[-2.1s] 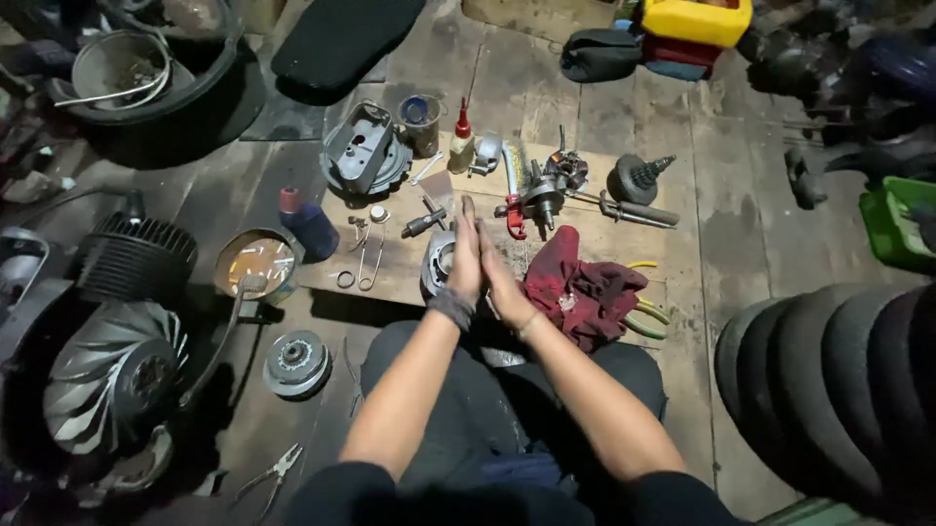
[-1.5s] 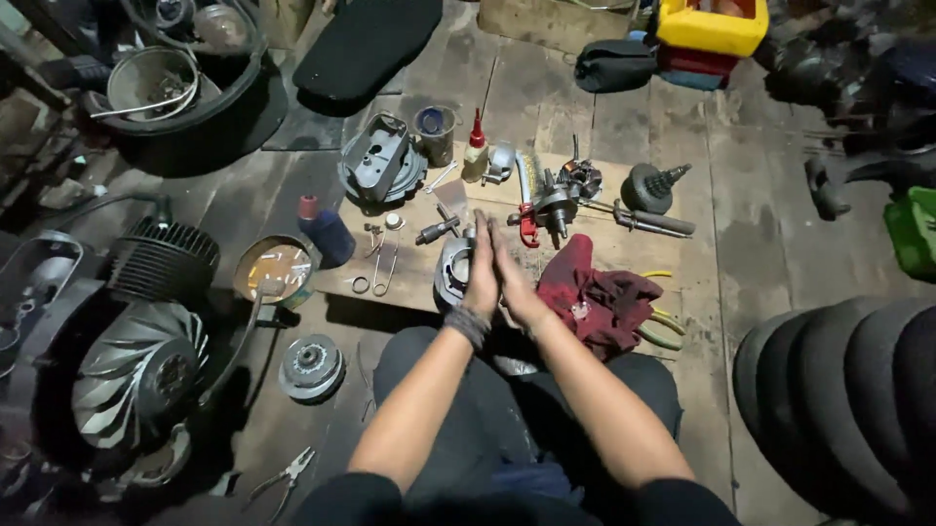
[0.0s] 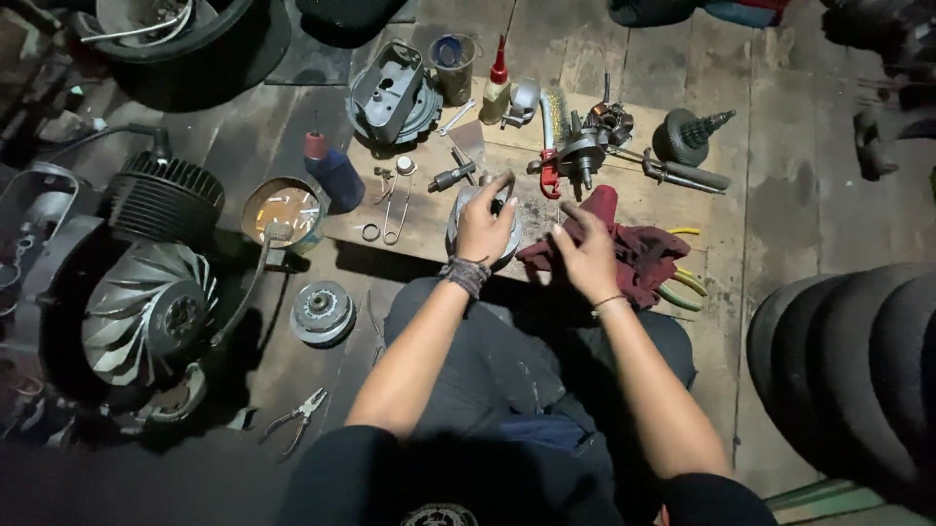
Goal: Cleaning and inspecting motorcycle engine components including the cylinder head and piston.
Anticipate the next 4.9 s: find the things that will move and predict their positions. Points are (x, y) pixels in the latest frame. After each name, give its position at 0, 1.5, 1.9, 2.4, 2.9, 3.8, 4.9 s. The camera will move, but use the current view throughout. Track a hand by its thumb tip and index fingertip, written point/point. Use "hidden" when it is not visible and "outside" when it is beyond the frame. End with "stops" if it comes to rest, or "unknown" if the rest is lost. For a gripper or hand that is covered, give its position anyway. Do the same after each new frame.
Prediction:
dark red rag: (629, 253) (544, 224) (570, 201) (605, 223) stops
left hand: (515, 203)/(508, 174) (506, 197)/(509, 198) (509, 192)/(514, 189) (498, 194)/(510, 188) (503, 226)/(481, 188) stops
right hand: (552, 230)/(562, 207) (506, 176)/(513, 167) (605, 152)/(624, 142) (503, 181)/(512, 178) (508, 199)/(512, 185) (512, 196)/(524, 190) (508, 197)/(521, 182)

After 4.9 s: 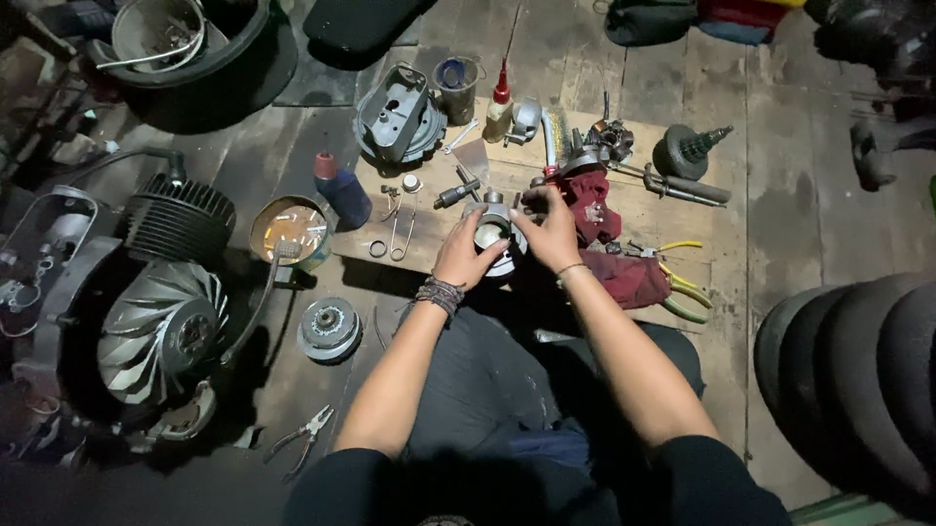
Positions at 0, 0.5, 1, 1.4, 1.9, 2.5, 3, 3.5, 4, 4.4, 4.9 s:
silver engine cylinder block: (493, 238) (493, 237) (490, 237) (492, 239) (496, 237) (516, 242) (521, 235) (525, 233) (514, 235) (510, 234) (506, 225)
long thin metal rod: (516, 205) (519, 212) (517, 212) (517, 205) (617, 237) (635, 285) (639, 297) (638, 297) (574, 235) (546, 222) (529, 221)
left hand: (506, 245)/(485, 207) (506, 246)/(485, 208) (505, 246)/(484, 209) (506, 248)/(485, 210) (510, 257)/(494, 209) (523, 235)/(507, 214) (531, 235)/(513, 201) (536, 225)/(510, 204) (503, 228)/(494, 202) (497, 235)/(488, 213) (509, 230)/(496, 193)
right hand: (511, 214)/(523, 198) (512, 215)/(515, 206) (512, 214)/(517, 205) (514, 206)/(519, 199) (667, 227)/(663, 234) (691, 286)/(676, 291) (681, 304)/(675, 304) (669, 301)/(671, 297) (587, 233)/(588, 221) (552, 228)/(551, 215) (530, 233)/(530, 219)

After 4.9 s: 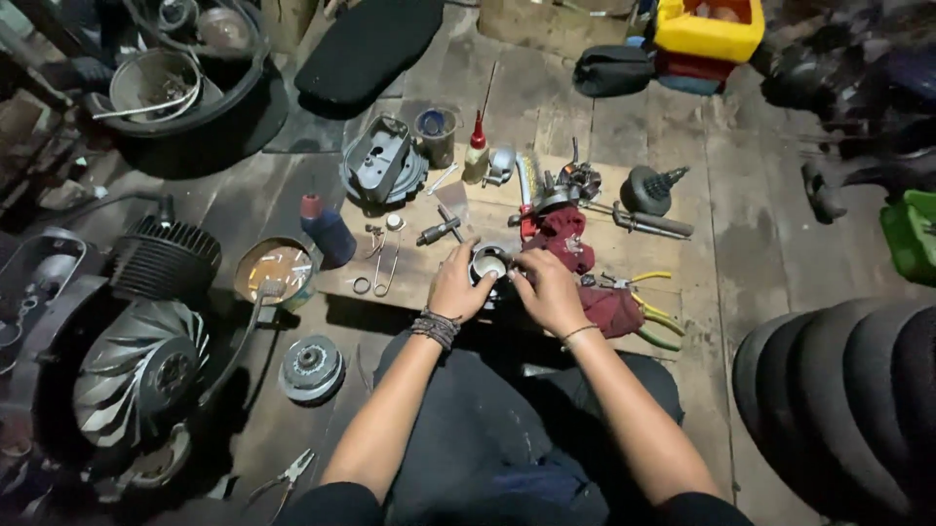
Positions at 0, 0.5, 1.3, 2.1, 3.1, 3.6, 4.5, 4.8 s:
long thin metal rod: (512, 266) (512, 263) hidden hidden hidden hidden hidden (505, 288)
left hand: (493, 275)/(480, 239) (499, 271)/(503, 242) (514, 292)/(507, 262) (522, 294)/(513, 255) (494, 249)/(509, 226) (486, 282)/(499, 253) (492, 262)/(502, 229) (468, 245)/(487, 216)
right hand: (513, 278)/(513, 264) (508, 275)/(510, 269) (516, 284)/(508, 257) (531, 246)/(504, 225) (530, 295)/(512, 263) (517, 223)/(497, 200) (532, 268)/(506, 243) (585, 283)/(544, 254)

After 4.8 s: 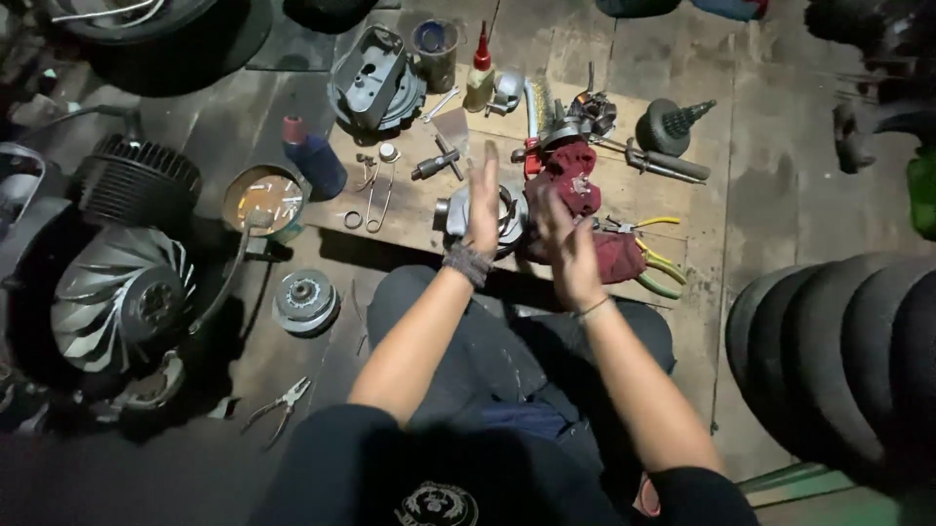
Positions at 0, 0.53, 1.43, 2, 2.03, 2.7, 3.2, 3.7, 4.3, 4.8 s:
silver engine cylinder block: (488, 218) (488, 218) (488, 218) (488, 213) (489, 213) (484, 208) (475, 206) (475, 203) (490, 207) (481, 208)
long thin metal rod: (510, 216) (510, 216) (510, 216) (517, 199) (521, 198) (492, 199) (482, 196) (474, 204) (499, 181) (485, 200)
left hand: (467, 172)/(487, 142) (463, 166)/(492, 144) (457, 192)/(457, 151) (464, 231)/(464, 200) stops
right hand: (587, 217)/(546, 185) (534, 236)/(499, 209) (547, 266)/(539, 231) (524, 205)/(531, 194) (529, 197)/(534, 188) (505, 195)/(504, 187) (483, 207)/(487, 200) (490, 202)/(489, 194) (529, 166)/(522, 160) (499, 190)/(493, 182)

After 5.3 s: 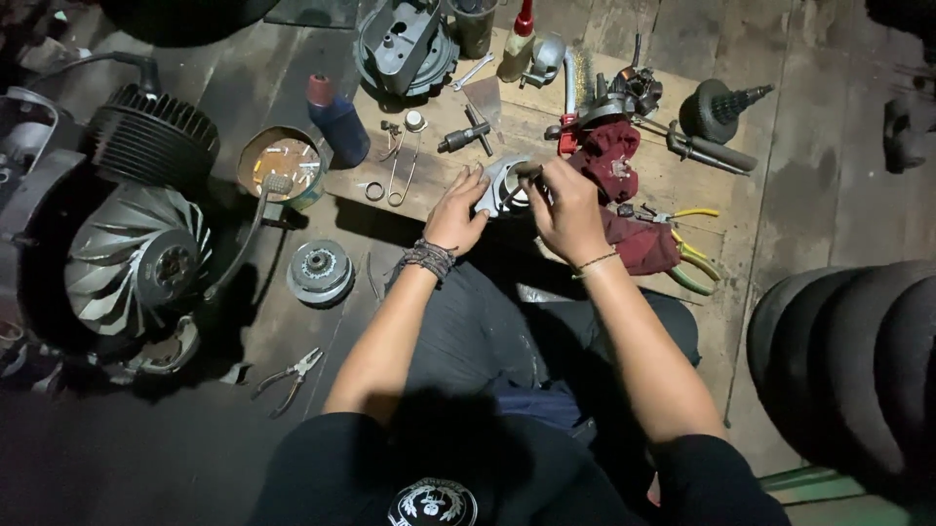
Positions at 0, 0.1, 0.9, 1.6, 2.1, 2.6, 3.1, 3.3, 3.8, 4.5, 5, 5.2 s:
right hand: (521, 180)/(519, 174) (516, 184)/(514, 177) (500, 200)/(512, 183) (497, 199)/(509, 191) (496, 204)/(507, 192) (501, 204)/(507, 189) (505, 203)/(503, 189) (502, 204)/(505, 185) (499, 202)/(503, 183) (502, 200)/(503, 183) (503, 201)/(505, 185) (505, 204)/(507, 194)

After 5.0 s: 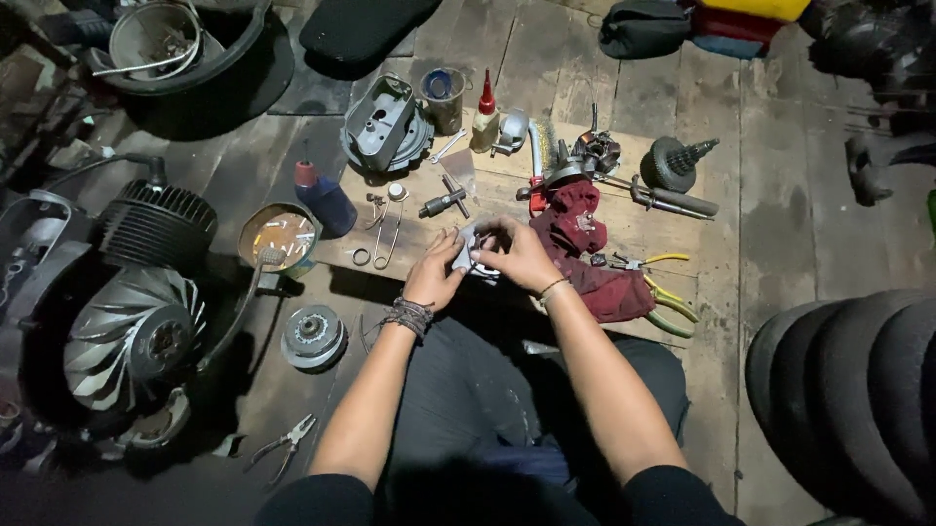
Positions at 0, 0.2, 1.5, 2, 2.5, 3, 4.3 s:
silver engine cylinder block: (472, 250) (473, 246) (492, 256) (494, 255) (496, 253) stops
long thin metal rod: hidden hidden (574, 261) (547, 268) (514, 258) (515, 258) (524, 205)
left hand: (463, 272)/(465, 239) (463, 272)/(465, 239) (466, 278)/(466, 245) (471, 278)/(466, 243) (472, 279)/(468, 244) (472, 277)/(467, 243) (520, 277)/(484, 211)
right hand: (478, 256)/(479, 241) (480, 259)/(481, 250) (615, 258)/(624, 252) (577, 267)/(586, 254) (525, 253)/(527, 240) (520, 259)/(524, 249) (527, 216)/(531, 202)

